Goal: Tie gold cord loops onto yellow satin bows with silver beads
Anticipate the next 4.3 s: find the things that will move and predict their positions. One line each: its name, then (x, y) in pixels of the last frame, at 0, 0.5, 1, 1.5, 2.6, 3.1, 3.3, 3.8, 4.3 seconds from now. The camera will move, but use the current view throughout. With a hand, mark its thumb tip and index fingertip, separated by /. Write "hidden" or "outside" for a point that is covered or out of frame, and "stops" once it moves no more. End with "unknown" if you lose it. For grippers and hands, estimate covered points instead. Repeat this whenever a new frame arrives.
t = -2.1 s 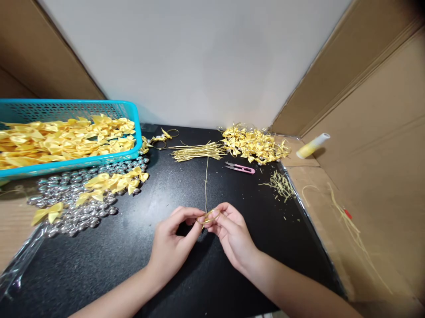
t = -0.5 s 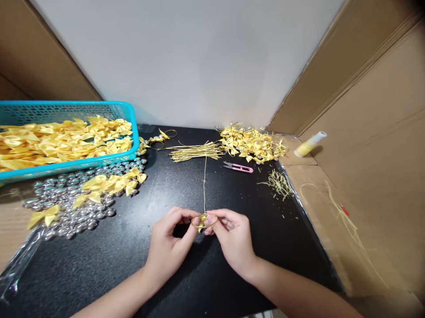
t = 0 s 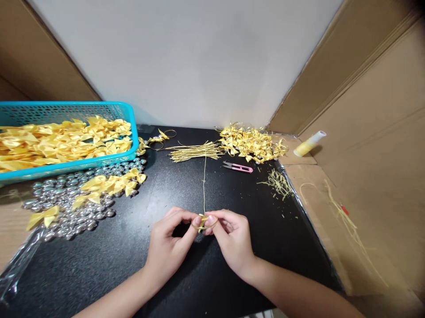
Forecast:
left hand: (199, 219)/(202, 225) (200, 219)/(204, 221) (202, 221)/(205, 224) (201, 222)/(200, 217) (209, 221)/(209, 218) (209, 223)/(207, 221) (208, 223)/(206, 221) (204, 220)/(202, 222) (204, 224)/(203, 225)
right hand: (206, 217)/(202, 217) (206, 217)/(202, 216) (203, 216)/(204, 219) (213, 216)/(212, 220) (212, 215)/(210, 220) (209, 216)/(209, 221) (210, 216)/(209, 221) (208, 218)/(210, 225) (207, 217)/(202, 209)

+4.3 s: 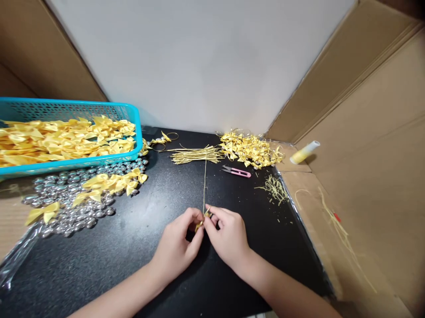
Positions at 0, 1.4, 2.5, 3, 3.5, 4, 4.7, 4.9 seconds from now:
yellow satin bow: (205, 218) (195, 121) (214, 142) (217, 146) (218, 149) (219, 147) stops
gold cord: (205, 194) (252, 119) (212, 149) (214, 152) stops
left hand: (202, 226)/(202, 226) (199, 125)/(190, 124) (211, 148)/(208, 133) (211, 150)/(210, 136) (212, 155)/(212, 140) (216, 147)/(210, 138) (218, 154)/(209, 143) (220, 154)/(211, 142)
right hand: (206, 218)/(201, 211) outside/(405, 111) (233, 150)/(239, 166) (232, 149)/(237, 164) (231, 151)/(235, 166) (233, 150)/(236, 166) (233, 155)/(241, 169) (233, 155)/(242, 170)

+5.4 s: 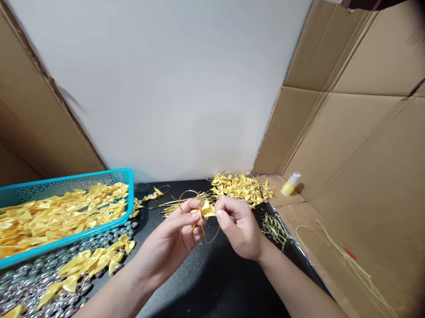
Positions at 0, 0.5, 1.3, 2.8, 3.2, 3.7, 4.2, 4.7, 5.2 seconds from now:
yellow satin bow: (205, 209) (204, 206) (203, 209) (197, 203) (201, 203) (202, 206) (200, 207) (204, 209) (204, 204)
gold cord: (201, 217) (201, 217) (200, 218) (200, 217) (206, 214) (207, 210) (256, 186) (227, 214) (212, 211)
left hand: (204, 215)/(196, 205) (201, 213)/(197, 200) (202, 214)/(195, 205) (203, 205)/(193, 206) (206, 210)/(196, 214) (205, 206)/(194, 206) (205, 209)/(195, 207) (205, 210)/(197, 205) (207, 205)/(202, 205)
right hand: (215, 212)/(223, 226) (217, 210)/(220, 226) (215, 211)/(223, 227) (207, 210)/(204, 209) (206, 204)/(203, 208) (223, 187)/(221, 189) (310, 168)/(323, 167) (293, 163)/(289, 167) (231, 199)/(222, 198)

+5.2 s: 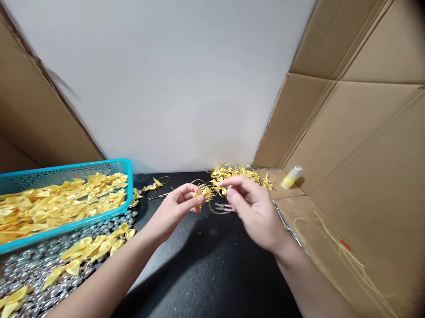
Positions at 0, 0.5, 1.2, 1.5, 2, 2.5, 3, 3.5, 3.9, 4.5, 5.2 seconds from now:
yellow satin bow: (203, 195) (203, 196) (206, 201) (207, 203) (208, 201) (209, 202) (209, 200) (206, 203) (205, 206) stops
gold cord: (211, 202) (205, 199) (204, 203) (204, 204) (203, 204) (203, 204) (202, 203) (205, 208) (200, 201) (205, 213) (205, 219)
left hand: (206, 196)/(200, 196) (202, 198)/(201, 197) (206, 205)/(204, 202) (204, 201)/(203, 209) (207, 209)/(203, 199) (208, 207)/(206, 201) (204, 208)/(202, 201) (199, 208)/(201, 205) (193, 198)/(188, 185) (198, 210)/(202, 210) (195, 207)/(201, 211)
right hand: (230, 190)/(221, 189) (212, 206)/(214, 203) (211, 209)/(214, 208) (212, 210)/(216, 209) (215, 212)/(219, 210) (213, 213)/(219, 212) (211, 212)/(218, 213) (210, 209)/(216, 214) (212, 210)/(217, 214) (210, 217)/(215, 220) (211, 215)/(216, 220)

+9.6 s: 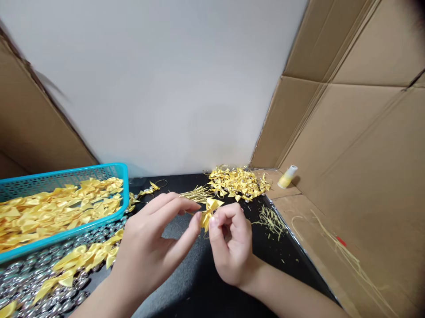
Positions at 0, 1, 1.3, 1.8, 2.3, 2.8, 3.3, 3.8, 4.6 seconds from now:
yellow satin bow: (210, 212) (207, 213) (209, 214) (206, 207) (198, 194) (198, 192) (199, 192) (199, 190) (201, 203)
gold cord: (207, 222) (207, 221) (205, 216) (201, 208) (201, 202) (200, 198) (195, 193) (201, 197) (206, 207)
left hand: (198, 214)/(198, 216) (196, 214)/(194, 222) (198, 216)/(197, 224) (195, 204)/(184, 202) (197, 197)/(194, 209) (200, 198)/(193, 204) (202, 201)/(200, 205) (201, 199)/(196, 200) (209, 210)/(205, 217)
right hand: (212, 224)/(217, 230) (213, 226)/(218, 234) (214, 227)/(217, 240) (214, 218)/(214, 224) (209, 204)/(208, 202) (209, 202)/(206, 203) (209, 202)/(207, 205) (215, 204)/(216, 203) (205, 204)/(204, 203)

